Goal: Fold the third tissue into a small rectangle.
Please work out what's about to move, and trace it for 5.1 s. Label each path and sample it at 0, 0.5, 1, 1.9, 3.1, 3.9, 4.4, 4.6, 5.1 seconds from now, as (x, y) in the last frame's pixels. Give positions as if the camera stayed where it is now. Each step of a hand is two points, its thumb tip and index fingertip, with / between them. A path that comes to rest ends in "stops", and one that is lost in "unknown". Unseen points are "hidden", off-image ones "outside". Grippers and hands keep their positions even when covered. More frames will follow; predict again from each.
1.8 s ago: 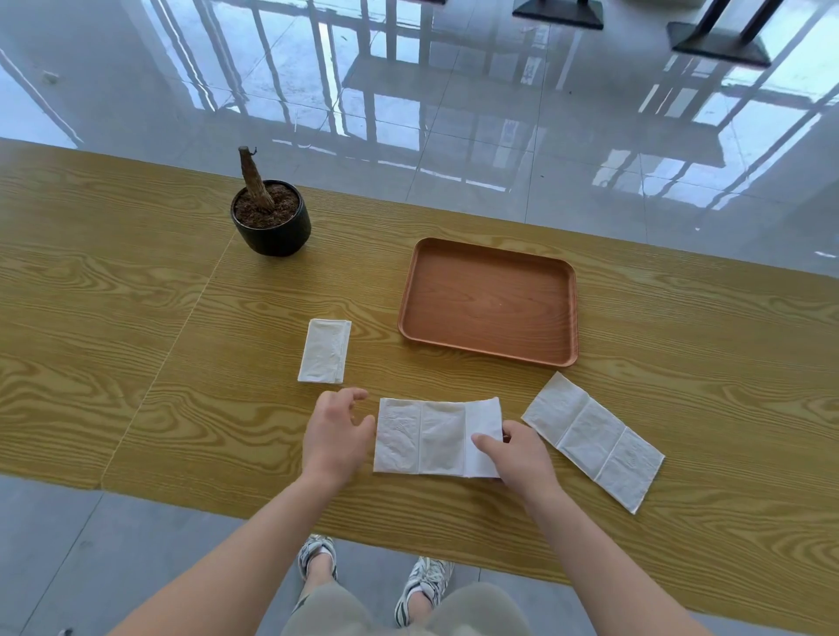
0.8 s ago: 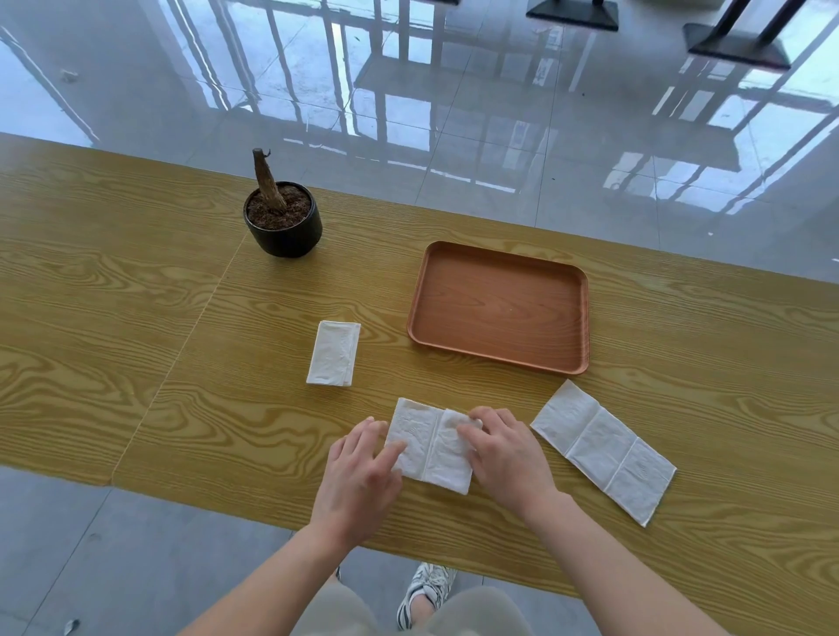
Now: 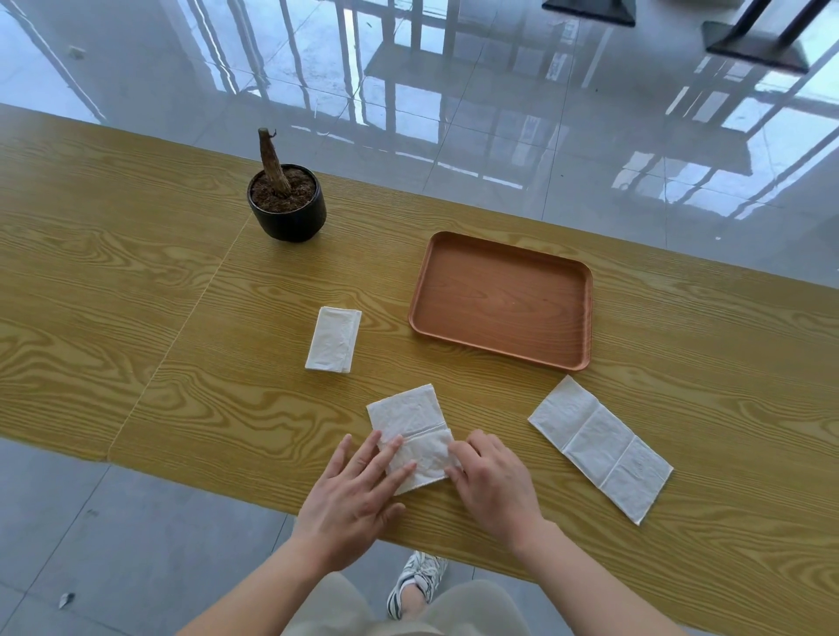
white paper tissue: (412, 437) (414, 437) (412, 439) (411, 463) (419, 461) (416, 463) (419, 469) (418, 443) (404, 423)
left hand: (401, 501)/(405, 457) (387, 502)/(394, 474) (389, 504)/(395, 476) (370, 495)/(375, 491) (407, 518)/(393, 454) (400, 456)/(392, 432) (398, 455)/(393, 463) (397, 445)/(394, 452) (386, 441)/(380, 441)
right hand: (448, 471)/(453, 458) (436, 406)/(434, 385) (430, 407)/(430, 405) (446, 470)/(439, 468) (430, 500)/(441, 437) (433, 511)/(442, 453) (445, 487)/(444, 450) (452, 472)/(455, 460) (411, 454)/(413, 469)

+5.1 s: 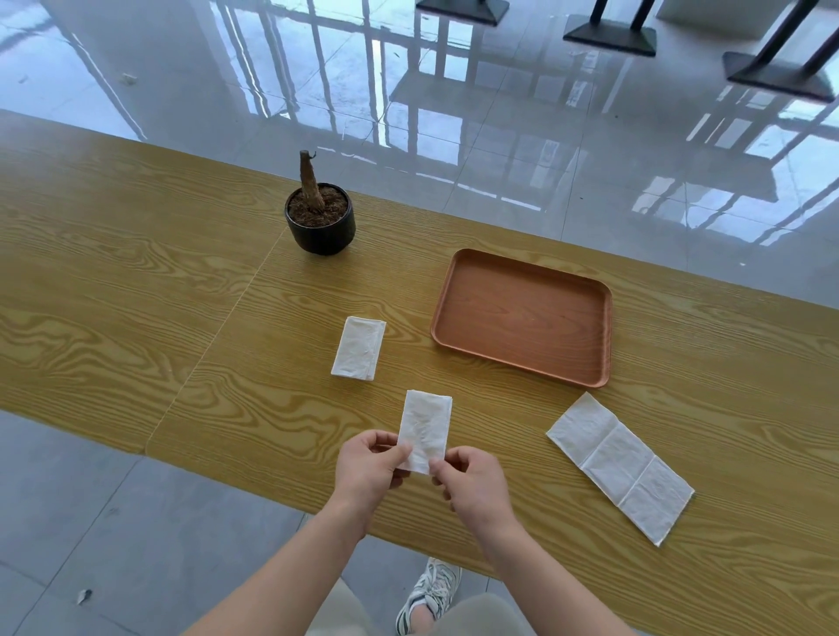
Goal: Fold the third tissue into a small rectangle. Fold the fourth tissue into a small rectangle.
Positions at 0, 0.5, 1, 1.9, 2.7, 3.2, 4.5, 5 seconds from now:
white paper tissue: (425, 430) (367, 360) (359, 342) stops
white paper tissue: (619, 464) (619, 464) (619, 464) (619, 464) (619, 464) (618, 464) (494, 438) (494, 439)
left hand: (406, 447)/(400, 447) (352, 377)/(348, 375) (341, 349)/(338, 349) (343, 358)/(337, 352) (501, 428)/(502, 422) (540, 441)/(546, 451) (459, 478)/(466, 438) (457, 479)/(464, 439)
right hand: (431, 460)/(432, 475) (376, 385)/(383, 392) (364, 361)/(370, 369) (371, 359)/(377, 365) (596, 477)/(594, 480) (636, 519)/(647, 502) (547, 469)/(556, 483) (553, 465)/(562, 466)

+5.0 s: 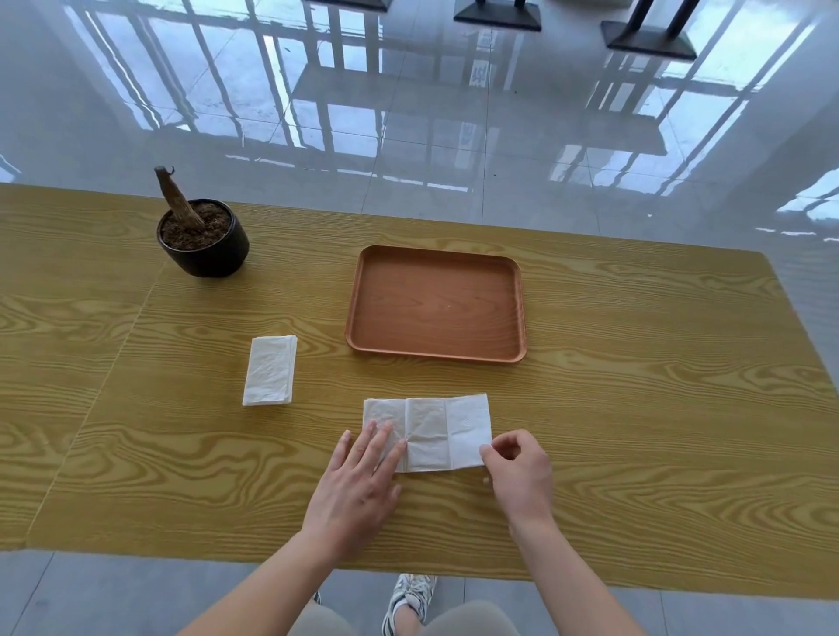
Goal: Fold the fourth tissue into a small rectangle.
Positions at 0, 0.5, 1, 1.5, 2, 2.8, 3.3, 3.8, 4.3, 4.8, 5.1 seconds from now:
white paper tissue: (427, 434) (405, 433) (405, 434) (403, 443) (401, 444) (404, 449) (403, 447) (403, 465) (409, 471) (413, 470) (403, 472)
left hand: (395, 485)/(397, 442) (392, 484)/(397, 446) (383, 485)/(384, 455) (385, 490)/(388, 461) (379, 492)/(383, 473) (374, 493)/(380, 474) (379, 433)/(351, 394) (361, 476)/(370, 468) (387, 491)/(395, 455) (402, 519)/(389, 459) (371, 477)/(357, 457)
right hand: (485, 448)/(492, 447) (447, 444)/(454, 413) (444, 430)/(426, 411) (432, 477)/(437, 457) (438, 476)/(441, 475) (426, 404)/(435, 409) (430, 419)/(430, 418) (435, 462)/(431, 462) (426, 479)/(415, 450) (423, 517)/(435, 454) (437, 462)/(442, 433)

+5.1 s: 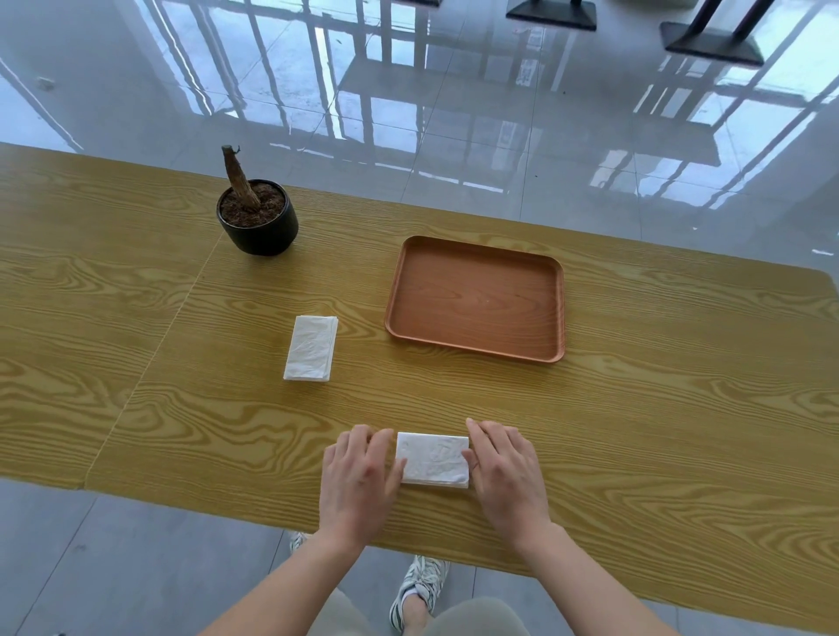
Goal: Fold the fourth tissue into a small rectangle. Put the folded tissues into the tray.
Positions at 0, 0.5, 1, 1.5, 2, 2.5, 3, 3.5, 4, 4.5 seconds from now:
white paper tissue: (433, 459) (432, 459) (424, 457) (418, 440) (339, 370) (310, 337) (312, 345) hidden hidden hidden
left hand: (402, 460)/(389, 439) (409, 472)/(384, 439) (440, 468)/(441, 502) (414, 468)/(414, 471) (330, 391)/(328, 392) (294, 352)/(294, 350) (297, 361)/(296, 358) (298, 380)/(300, 392) (306, 377)/(308, 380) (290, 358)/(289, 364)
right hand: (467, 453)/(474, 425) (459, 437)/(466, 443) (460, 457)/(459, 445) (444, 458)/(447, 460) (359, 397)/(364, 401) (324, 362)/(325, 366) (327, 372)/(327, 375) (343, 337)/(344, 339) (331, 322)/(333, 324) (334, 335)/(342, 342)

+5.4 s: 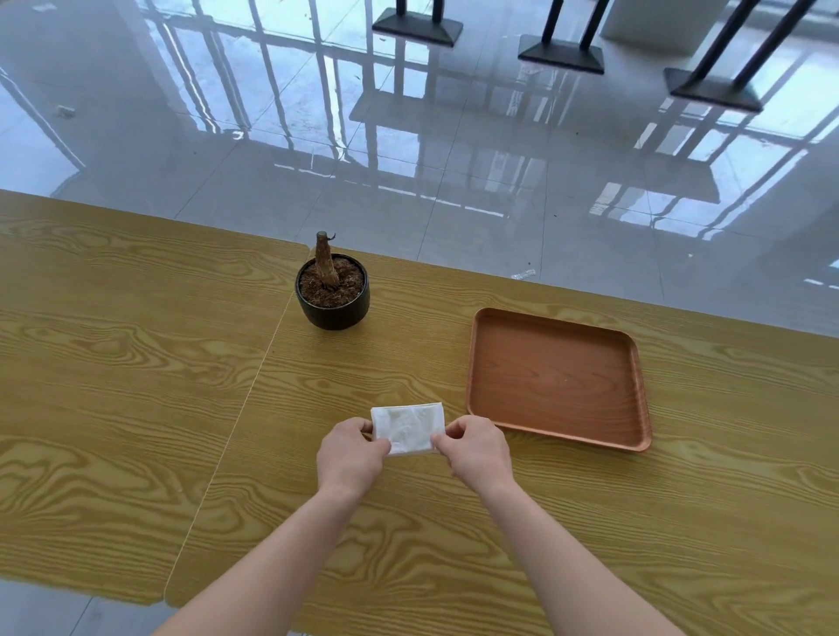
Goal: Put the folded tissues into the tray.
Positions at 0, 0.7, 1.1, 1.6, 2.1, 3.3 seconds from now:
stack of folded white tissues: (409, 428) (505, 403) (523, 366) (520, 363) (516, 347) (513, 331)
left hand: (383, 444)/(385, 437) (474, 405)/(476, 393) (495, 370)/(494, 361) (494, 383)/(492, 369) (485, 362)/(487, 365) (483, 347)/(481, 350)
right hand: (434, 435)/(441, 444) (533, 419)/(534, 424) (548, 381)/(550, 386) (536, 391)/(550, 378) (533, 369)/(541, 362) (529, 351)/(538, 345)

